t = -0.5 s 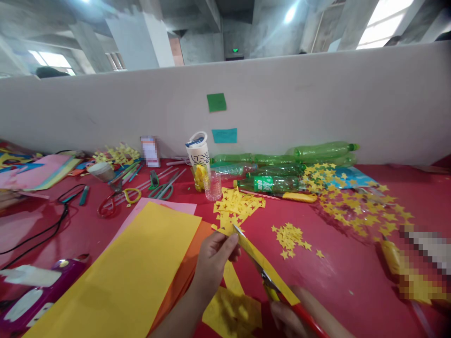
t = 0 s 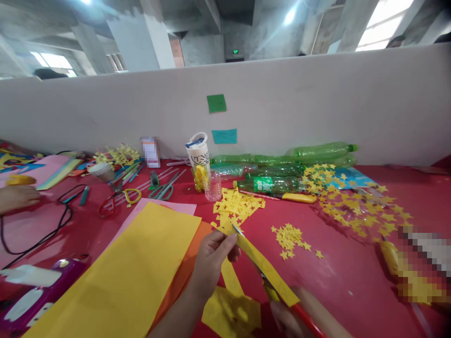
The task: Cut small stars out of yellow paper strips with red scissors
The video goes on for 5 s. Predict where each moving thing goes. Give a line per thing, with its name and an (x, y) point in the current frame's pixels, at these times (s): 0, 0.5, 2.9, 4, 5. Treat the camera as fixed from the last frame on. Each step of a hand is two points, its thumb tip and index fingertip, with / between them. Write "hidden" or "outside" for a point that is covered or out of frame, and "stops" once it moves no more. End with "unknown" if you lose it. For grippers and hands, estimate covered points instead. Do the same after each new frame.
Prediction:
red-handled scissors: hidden hidden (270, 284) (280, 271) (272, 277)
yellow paper strip with star outlines: (261, 263) (227, 256) (200, 248) (213, 228) (219, 251)
left hand: (236, 233)/(238, 249) (227, 229)/(226, 239) (226, 231)/(233, 244) (194, 214)/(203, 205) (229, 231)/(227, 237)

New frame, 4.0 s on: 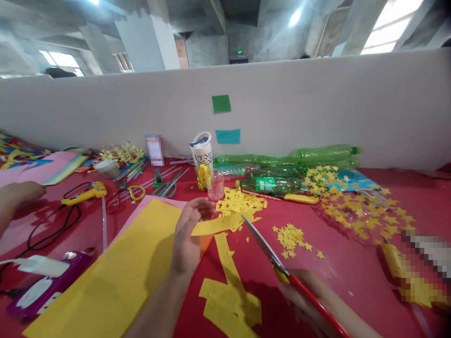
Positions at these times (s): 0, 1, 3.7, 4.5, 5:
red-handled scissors: (281, 269) (273, 275) (280, 263) hidden hidden
yellow paper strip with star outlines: (217, 224) (222, 247) (240, 237) (211, 227) (206, 227)
left hand: (199, 211)/(208, 202) (232, 228)/(230, 234) (235, 232)/(238, 238) (231, 225)/(238, 236) (230, 227)/(234, 238)
right hand: (272, 280)/(293, 300) (269, 296)/(292, 308) (269, 274)/(288, 300) unknown

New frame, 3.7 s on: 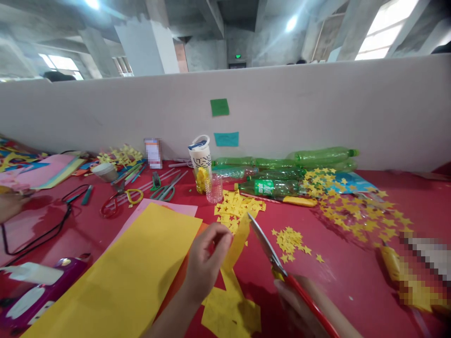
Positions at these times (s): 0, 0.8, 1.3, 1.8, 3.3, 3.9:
red-handled scissors: (278, 268) hidden hidden hidden (272, 287) (273, 287)
yellow paper strip with star outlines: (237, 241) (208, 232) (204, 232) (202, 225) (205, 222) (206, 220)
left hand: (233, 237)/(235, 242) (228, 229)/(236, 240) (227, 231)/(232, 242) (228, 233)/(231, 247) (227, 241)/(227, 251) (227, 240)/(225, 252)

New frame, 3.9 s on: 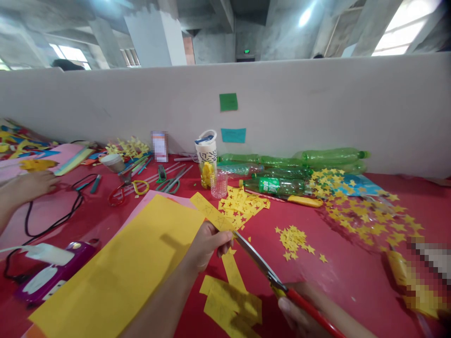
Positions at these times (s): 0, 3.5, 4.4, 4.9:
yellow paper strip with star outlines: (212, 213) (223, 202) (222, 200) (229, 203)
left hand: (232, 234)/(230, 246) (229, 224)/(229, 237) (230, 224)/(232, 231) (229, 230)/(230, 235)
right hand: (279, 286)/(271, 277) (273, 297)/(279, 316) unknown

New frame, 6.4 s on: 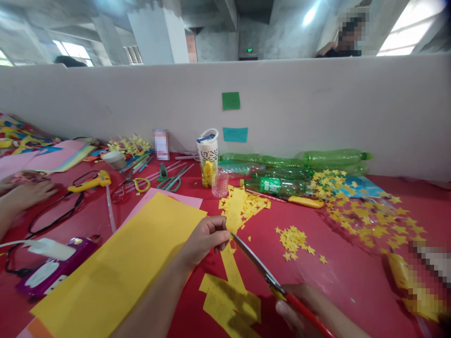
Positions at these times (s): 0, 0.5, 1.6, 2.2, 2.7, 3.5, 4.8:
yellow paper strip with star outlines: (235, 210) (228, 203) (227, 206) (234, 207) (235, 203) (235, 212) (252, 214)
left hand: (230, 235)/(230, 239) (235, 229)/(231, 237) (238, 229)/(238, 235) (235, 239)/(235, 242) (242, 235)/(240, 240) (233, 239)/(230, 246) (231, 233)/(225, 237)
right hand: (268, 310)/(293, 317) (272, 298)/(288, 312) (267, 297)/(291, 314) (274, 299)/(290, 316) (267, 296)/(287, 308) (273, 302)/(293, 317) (279, 308)/(268, 295)

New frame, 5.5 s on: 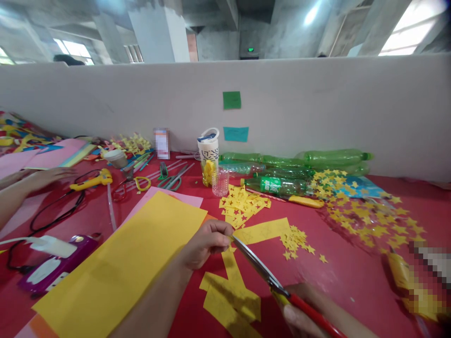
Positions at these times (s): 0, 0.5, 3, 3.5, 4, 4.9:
red-handled scissors: (276, 284) (277, 287) hidden hidden (283, 263) (302, 231)
yellow paper strip with star outlines: (261, 231) (265, 238) (245, 212) (244, 213) (243, 229) (258, 236)
left hand: (229, 243)/(224, 247) (228, 245)/(226, 247) (240, 233)/(235, 242) (240, 234)/(235, 243) (245, 236)/(242, 247) (252, 240)/(252, 249)

